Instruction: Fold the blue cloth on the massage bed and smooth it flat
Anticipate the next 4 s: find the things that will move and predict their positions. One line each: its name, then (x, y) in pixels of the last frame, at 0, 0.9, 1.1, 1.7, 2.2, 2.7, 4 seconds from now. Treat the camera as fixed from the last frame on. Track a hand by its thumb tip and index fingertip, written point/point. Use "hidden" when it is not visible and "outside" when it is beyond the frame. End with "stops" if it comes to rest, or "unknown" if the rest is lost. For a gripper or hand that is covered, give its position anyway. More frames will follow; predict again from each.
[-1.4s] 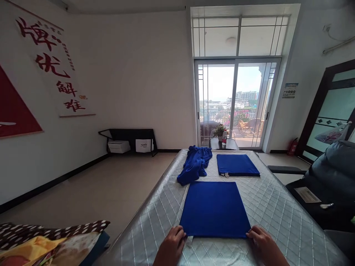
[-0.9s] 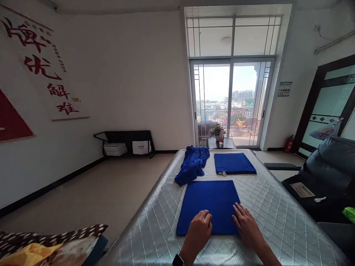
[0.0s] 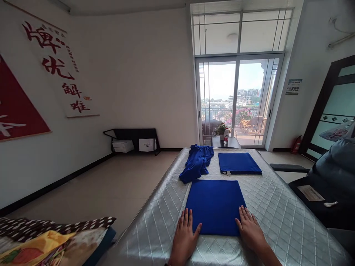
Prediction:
left hand: (200, 225)/(191, 211) (234, 208)/(228, 198) (213, 205)/(205, 196) (197, 205)/(189, 197) (197, 205)/(189, 197) (239, 198)/(235, 190) (199, 186)/(194, 183)
right hand: (237, 220)/(239, 208) (237, 211)/(238, 201) (236, 210)/(238, 200) (234, 200)/(235, 192) (234, 197)/(236, 189) (235, 198)/(235, 190) (230, 186)/(232, 181)

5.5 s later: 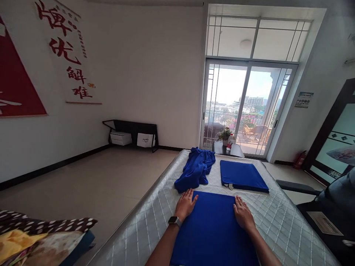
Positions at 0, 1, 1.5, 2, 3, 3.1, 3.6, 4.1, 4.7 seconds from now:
left hand: (197, 196)/(194, 190) (187, 192)/(184, 188) (183, 191)/(182, 189) unknown
right hand: (235, 206)/(236, 197) (235, 206)/(236, 197) (235, 206)/(236, 197) (237, 208)/(236, 198) (235, 206)/(236, 198) (234, 206)/(236, 198) (234, 212)/(236, 202) (237, 211)/(237, 202) (238, 214)/(237, 202)

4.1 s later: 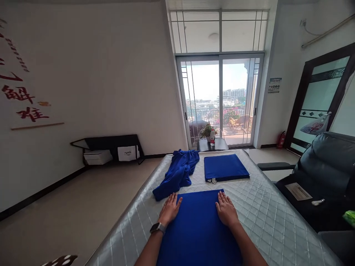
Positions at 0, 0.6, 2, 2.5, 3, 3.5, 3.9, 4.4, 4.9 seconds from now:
right hand: (216, 203)/(218, 194) (219, 205)/(218, 194) (215, 203)/(217, 194) (213, 208)/(218, 198) (212, 209)/(217, 199) (213, 209)/(218, 199) (216, 212)/(219, 200) (217, 211)/(220, 200) (217, 214)/(220, 202)

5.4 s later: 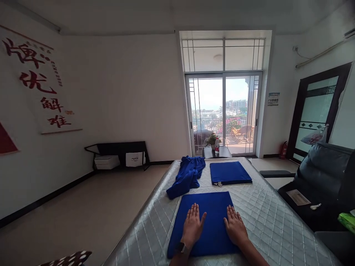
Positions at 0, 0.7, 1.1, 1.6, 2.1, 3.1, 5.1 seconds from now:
left hand: (205, 214)/(198, 205) (222, 218)/(217, 208) (222, 217)/(217, 208) (223, 218)/(217, 208) (222, 218)/(216, 207) (188, 233)/(182, 219) unknown
right hand: (225, 218)/(228, 208) (225, 218)/(227, 208) (224, 218)/(227, 208) (225, 218)/(227, 208) (225, 218)/(227, 207) (226, 218)/(227, 207) (231, 239)/(231, 224)

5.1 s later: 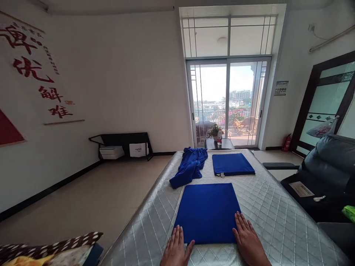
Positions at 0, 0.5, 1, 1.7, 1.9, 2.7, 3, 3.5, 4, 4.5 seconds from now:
right hand: (233, 229)/(234, 215) (231, 213)/(231, 202) (231, 212)/(232, 201) (226, 198)/(228, 190) (227, 198)/(228, 190) (227, 198)/(228, 189) (227, 198)/(228, 190) (225, 190)/(226, 183) stops

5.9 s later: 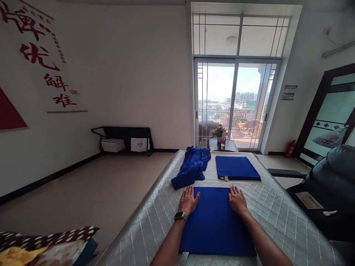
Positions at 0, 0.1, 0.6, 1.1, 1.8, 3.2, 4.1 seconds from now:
left hand: (199, 194)/(193, 187) (199, 193)/(193, 187) (199, 193)/(193, 187) (206, 190)/(198, 186) (216, 195)/(213, 188) (202, 207)/(197, 198) (207, 207)/(200, 198)
right hand: (230, 195)/(231, 187) (230, 196)/(231, 188) (230, 199)/(231, 191) (232, 199)/(232, 190) (231, 199)/(232, 191) (231, 199)/(232, 191) (233, 217)/(235, 205)

